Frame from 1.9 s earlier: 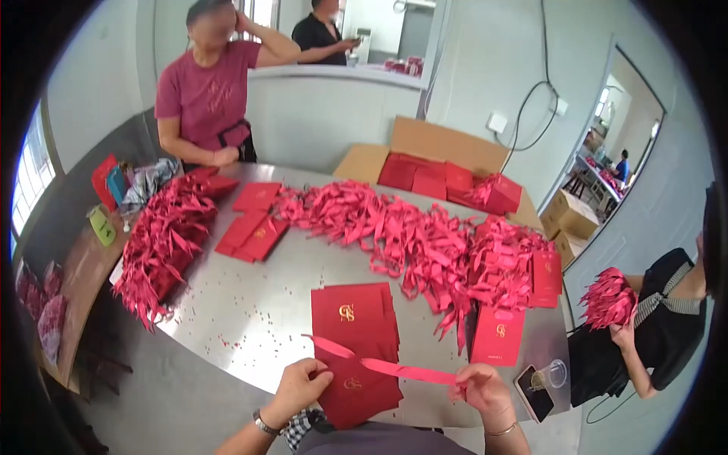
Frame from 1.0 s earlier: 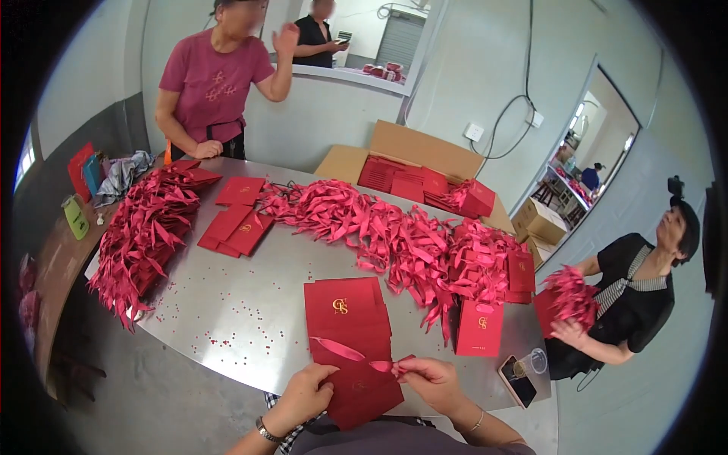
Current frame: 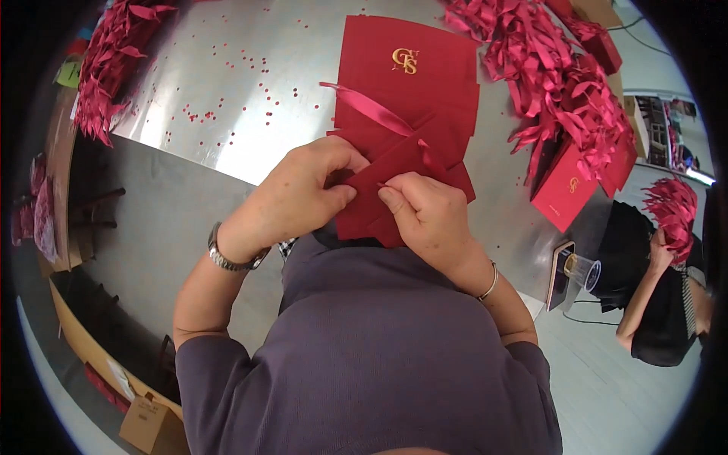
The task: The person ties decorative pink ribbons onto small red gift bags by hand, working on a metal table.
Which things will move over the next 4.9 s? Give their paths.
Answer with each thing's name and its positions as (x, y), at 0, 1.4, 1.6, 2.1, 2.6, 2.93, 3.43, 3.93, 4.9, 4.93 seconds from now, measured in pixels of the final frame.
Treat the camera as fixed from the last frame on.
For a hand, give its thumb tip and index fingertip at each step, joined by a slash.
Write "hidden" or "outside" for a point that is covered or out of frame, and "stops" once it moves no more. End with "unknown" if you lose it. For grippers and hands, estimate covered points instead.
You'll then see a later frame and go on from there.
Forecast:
red paper gift bag: (387, 188) (381, 173) (379, 168) (374, 194) (366, 196) (366, 195) (372, 201) (378, 203) (412, 184) (412, 184)
pink satin ribbon: (400, 127) (402, 129) (404, 125) (405, 124) (405, 123) (399, 121) (418, 119) (420, 131) (440, 165) (434, 160)
left hand: (349, 195)/(353, 175) (351, 193)/(349, 186) (347, 187)/(347, 179) (344, 176)/(346, 166) (344, 178)/(346, 169) (344, 179)/(343, 175) (348, 172)/(356, 163) (356, 166)/(364, 159) (332, 147)/(339, 140) (320, 132)/(326, 124)
right hand: (381, 192)/(392, 194) (367, 190)/(384, 197) (363, 182)/(388, 189) (368, 184)/(390, 188) (362, 181)/(383, 188) (362, 174)/(380, 184) (362, 187)/(384, 163) (372, 179)/(387, 166) (415, 222)/(461, 166) (414, 223)/(461, 164)

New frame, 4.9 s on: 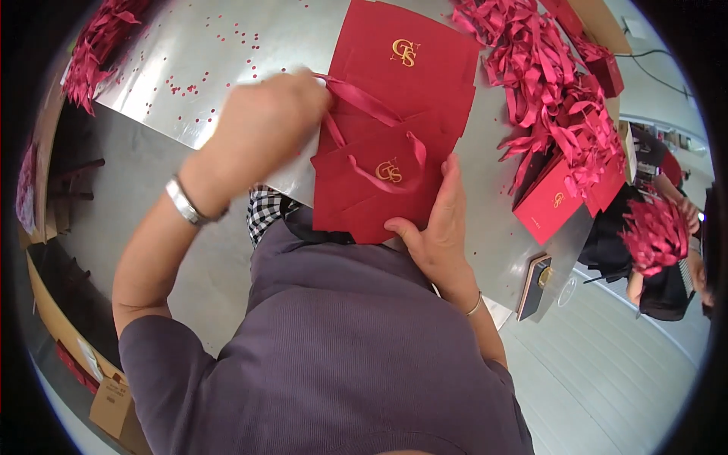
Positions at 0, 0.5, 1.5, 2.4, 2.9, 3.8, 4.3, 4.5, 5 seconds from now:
red paper gift bag: (392, 182) (389, 182) (399, 169) (465, 156) (407, 156) (381, 169) (386, 174) (378, 189) (366, 184)
pink satin ribbon: (417, 159) (382, 155) (388, 135) (439, 90) (352, 71) stops
pink satin ribbon: hidden hidden hidden hidden hidden (486, 162) (490, 182) (488, 184) (442, 168)
left hand: (303, 119)/(310, 111) (341, 86)/(351, 73) (310, 150)/(303, 110) (328, 95)/(320, 58) (364, 140)/(367, 97) (374, 141)/(378, 121) (372, 142)/(381, 120) (375, 143)/(390, 123) (365, 130)/(372, 126)
right hand: (390, 222)/(446, 167) (388, 224)/(432, 164) (421, 199)/(466, 165) (471, 220)/(482, 202) (504, 155)/(506, 139) (403, 136)/(409, 134) (402, 135)/(412, 140) (396, 141)/(402, 141) (385, 152)/(404, 140)

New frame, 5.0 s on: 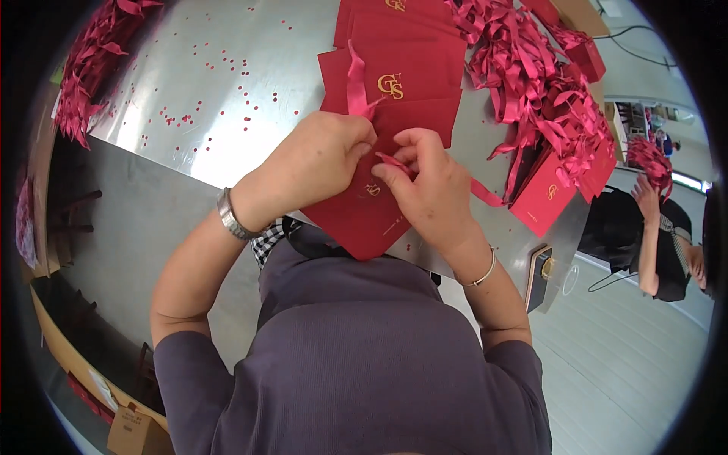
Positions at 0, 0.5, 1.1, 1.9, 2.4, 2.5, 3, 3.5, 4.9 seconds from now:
red paper gift bag: (366, 199) (357, 191) (374, 186) (361, 178) (358, 192) (348, 196) (350, 198) (348, 201) (388, 167)
pink satin ribbon: (438, 176) (378, 154) (406, 158) (391, 162) (389, 164) (378, 150) (378, 150) (379, 154) (363, 139)
left hand: (361, 146)/(367, 142) (272, 131)/(271, 112) (316, 174)/(313, 162) (423, 226)/(429, 217) (330, 201)/(325, 171) (318, 198)/(310, 170) (315, 193)/(315, 178) (316, 195)/(316, 184) (312, 181)/(311, 179)
right hand: (382, 166)/(399, 152) (391, 179)/(405, 163) (484, 201)/(485, 200) (433, 230)/(439, 194) (395, 200)/(395, 189) (365, 200)/(364, 189) (348, 195)/(350, 188) (338, 191)/(340, 185) (322, 190)/(329, 190)

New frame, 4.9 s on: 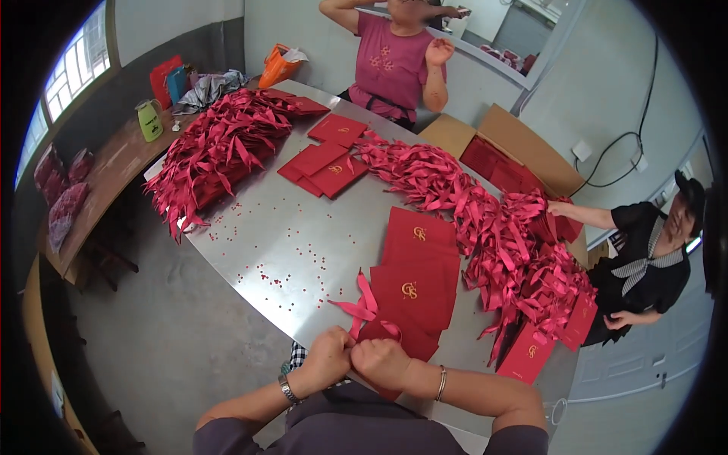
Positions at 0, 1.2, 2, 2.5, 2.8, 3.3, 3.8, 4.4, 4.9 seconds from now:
red paper gift bag: (404, 347) (403, 357) (400, 364) (399, 365) (399, 366) (401, 364) (407, 364) (406, 358) (392, 353)
pink satin ribbon: (389, 328) (398, 339) (412, 334) (412, 331) (411, 333) (411, 334) (402, 327) (411, 335) (394, 330)
left hand: (351, 351)/(350, 350) (345, 341)/(344, 336) (363, 336)/(366, 332) (361, 331)/(362, 327) (362, 333)/(363, 325) (359, 330)/(364, 325) (367, 333)/(371, 332) (365, 340)/(364, 338) (353, 340)/(357, 338)
right hand: (357, 358)/(362, 359) (358, 351)/(360, 349) (381, 346)/(384, 346) (375, 342)/(379, 343) (376, 344)/(378, 345) (368, 343)/(376, 337) (376, 347)/(383, 338) (373, 362)/(380, 347) (380, 384)/(417, 341)

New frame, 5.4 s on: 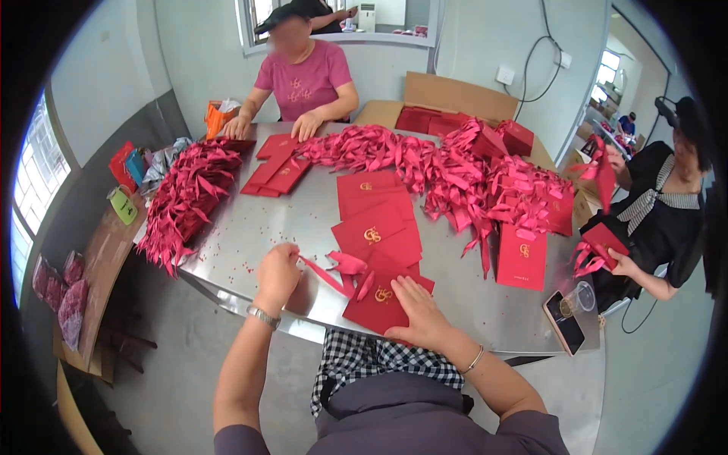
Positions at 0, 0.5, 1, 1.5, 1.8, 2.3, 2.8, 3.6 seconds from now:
red paper gift bag: (387, 297) (385, 296) (386, 298) (391, 302) (399, 307) (405, 313) (405, 315) (399, 310)
pink satin ribbon: (336, 284) (346, 292) (346, 292) (367, 290) stops
left hand: (294, 256)/(295, 251) (342, 130)/(335, 108) (362, 120)/(352, 104) (349, 289)/(347, 271) (350, 294)/(349, 285) (351, 295)/(351, 288) (350, 297)/(350, 289) (347, 292)/(345, 285)
right hand: (386, 335)/(395, 283) (386, 336)/(394, 289) (385, 336)/(393, 289) (392, 341)/(401, 293) (401, 346)/(409, 298) (407, 349)/(411, 305) (405, 351)/(411, 308) (400, 347)/(405, 305)

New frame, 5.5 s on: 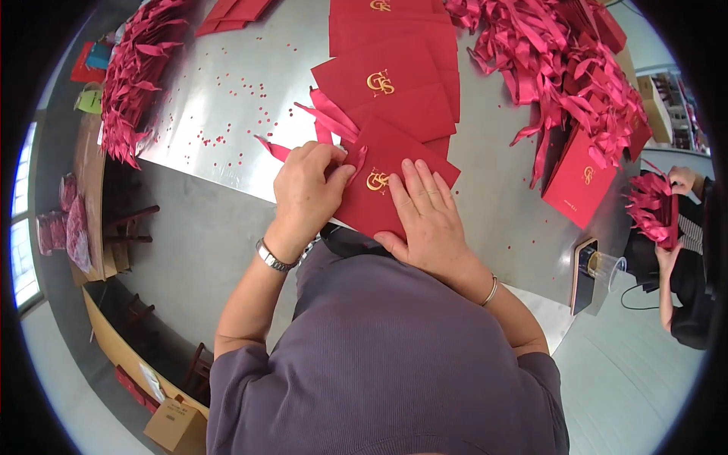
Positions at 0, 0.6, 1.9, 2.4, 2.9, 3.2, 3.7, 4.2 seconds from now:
red paper gift bag: (389, 182) (383, 178) (567, 165) (575, 179) stops
red paper gift bag: (382, 89) (382, 89) (382, 89) (393, 117) (390, 179) (394, 193) (390, 196) (385, 204)
small bunch of pink ribbons: hidden hidden hidden (525, 79) (500, 128) (507, 113) stops
pink satin ribbon: hidden hidden hidden hidden (471, 129) (473, 137) (473, 147) (475, 163)
left hand: (347, 169)/(338, 162) (337, 106)/(332, 120) (381, 123)/(383, 83) (376, 96)/(365, 56) (362, 158)/(357, 129) (366, 164)/(361, 146) (378, 161)/(378, 150) (389, 176)/(390, 162)
right hand: (383, 235)/(395, 176) (381, 233)/(394, 174) (588, 192)/(599, 187) (534, 123)/(545, 99) (503, 194)/(503, 174) (487, 150)/(488, 130) (484, 136)/(482, 130) (415, 174)/(418, 173)

